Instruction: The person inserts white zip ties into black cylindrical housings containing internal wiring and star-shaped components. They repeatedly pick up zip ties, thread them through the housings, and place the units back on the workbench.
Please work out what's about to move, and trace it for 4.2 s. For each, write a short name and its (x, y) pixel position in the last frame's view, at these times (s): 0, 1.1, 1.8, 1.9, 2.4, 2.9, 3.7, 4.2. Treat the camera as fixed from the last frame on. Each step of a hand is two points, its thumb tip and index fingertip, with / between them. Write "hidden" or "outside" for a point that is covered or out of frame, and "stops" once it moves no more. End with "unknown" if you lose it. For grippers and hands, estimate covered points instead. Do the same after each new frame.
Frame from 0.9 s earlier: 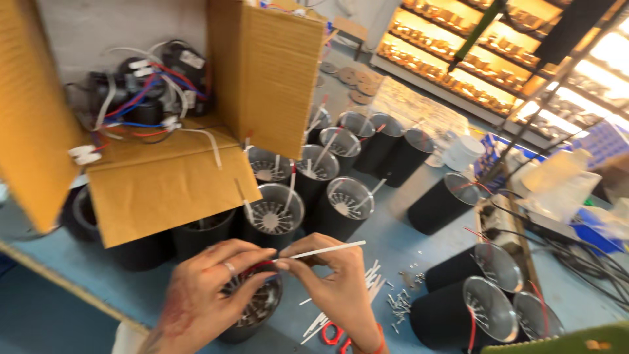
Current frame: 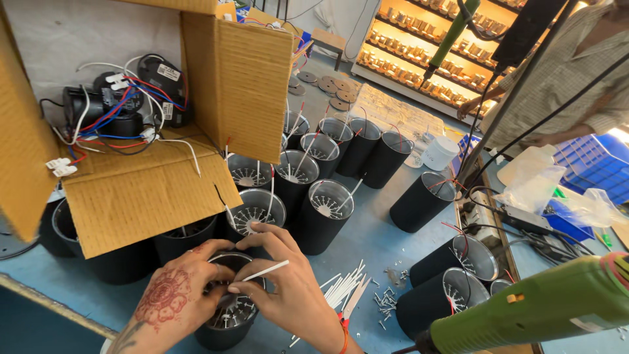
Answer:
white zip tie: (265, 270) (250, 257) (252, 255) (252, 258) (248, 266) hidden hidden hidden
black cylindrical housing: (228, 310) (214, 313) (214, 311) (215, 312) (234, 299) (299, 256) (321, 196) (321, 196)
left hand: (224, 290)/(231, 277) (199, 277)/(218, 268) (188, 279)/(215, 255) (190, 276)/(217, 253) outside (293, 332)/(298, 299) (310, 279)/(308, 272) (306, 276)/(303, 273)
right hand: (232, 288)/(240, 278) (226, 286)/(226, 279) (222, 274)/(219, 268) (223, 275)/(219, 270) (323, 224)/(327, 210) (329, 227)/(326, 211) (340, 220)/(343, 210) (374, 175)/(376, 170)

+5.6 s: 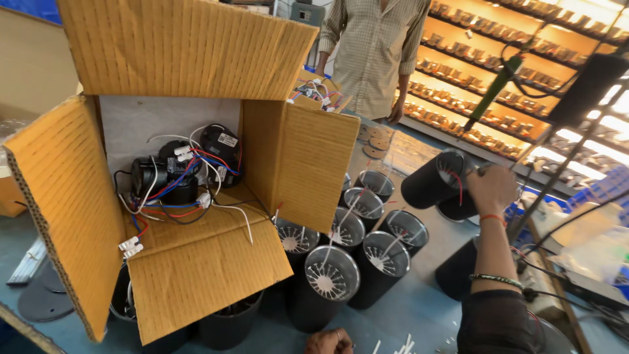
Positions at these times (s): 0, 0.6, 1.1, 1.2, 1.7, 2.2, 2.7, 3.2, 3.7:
black cylindrical housing: (378, 267) (378, 267) (378, 267) (378, 267) (378, 267) (378, 267) (367, 253) (365, 226) (374, 221)
black cylindrical housing: (323, 287) (323, 287) (323, 287) (323, 287) (323, 287) (324, 276) (336, 234) (340, 196) (348, 194)
black cylindrical housing: (403, 236) (403, 236) (403, 236) (403, 236) (403, 236) (403, 236) (403, 236) (403, 236) (413, 218)
black cylindrical housing: (433, 180) outside outside outside (291, 351) (294, 349) (299, 349) (294, 347) outside
black cylindrical housing: (462, 202) (404, 260) (332, 333) (336, 325) (351, 337) stops
left hand: (348, 345)/(344, 347) outside/(265, 334) outside/(248, 341) outside/(245, 340) outside/(254, 334) outside/(258, 329) (263, 341)/(269, 318) (261, 334)/(268, 313) (262, 350)/(269, 320)
right hand: (466, 169)/(480, 176) (458, 310)/(482, 310) outside outside (355, 302)/(363, 256) (353, 300)/(348, 282) (348, 254)/(357, 234) (340, 198)/(356, 169) (406, 218)/(423, 226)

